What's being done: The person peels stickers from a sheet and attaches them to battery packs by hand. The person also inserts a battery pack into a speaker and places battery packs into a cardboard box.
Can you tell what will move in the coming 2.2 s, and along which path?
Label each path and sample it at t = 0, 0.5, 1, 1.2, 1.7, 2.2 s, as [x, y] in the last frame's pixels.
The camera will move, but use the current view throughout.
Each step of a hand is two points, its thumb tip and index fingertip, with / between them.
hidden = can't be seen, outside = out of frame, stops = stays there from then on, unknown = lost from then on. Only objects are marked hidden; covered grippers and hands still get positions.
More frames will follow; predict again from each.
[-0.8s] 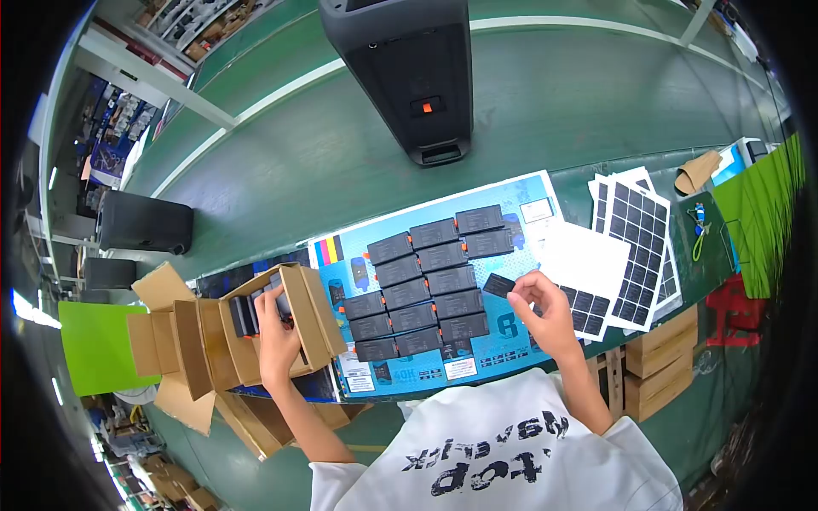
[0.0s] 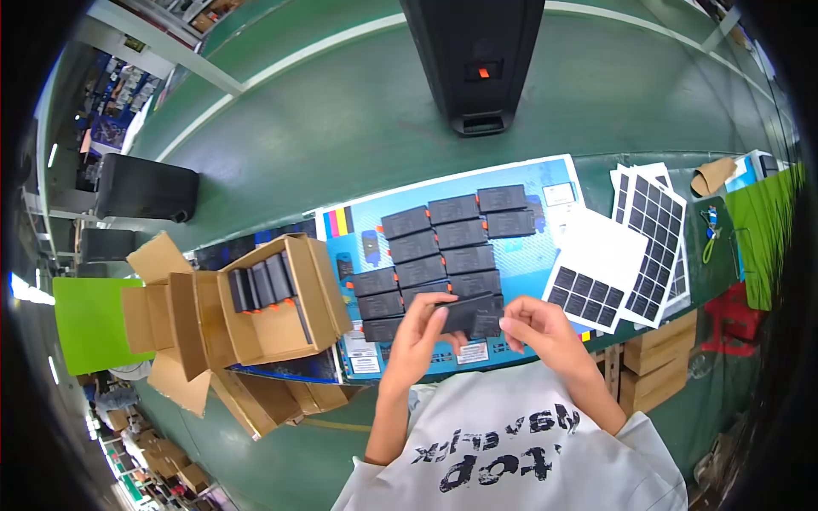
black battery pack: [463, 316] [476, 320] stops
left hand: [436, 310]/[450, 298] [464, 309]/[479, 304] [469, 310]/[482, 305] stops

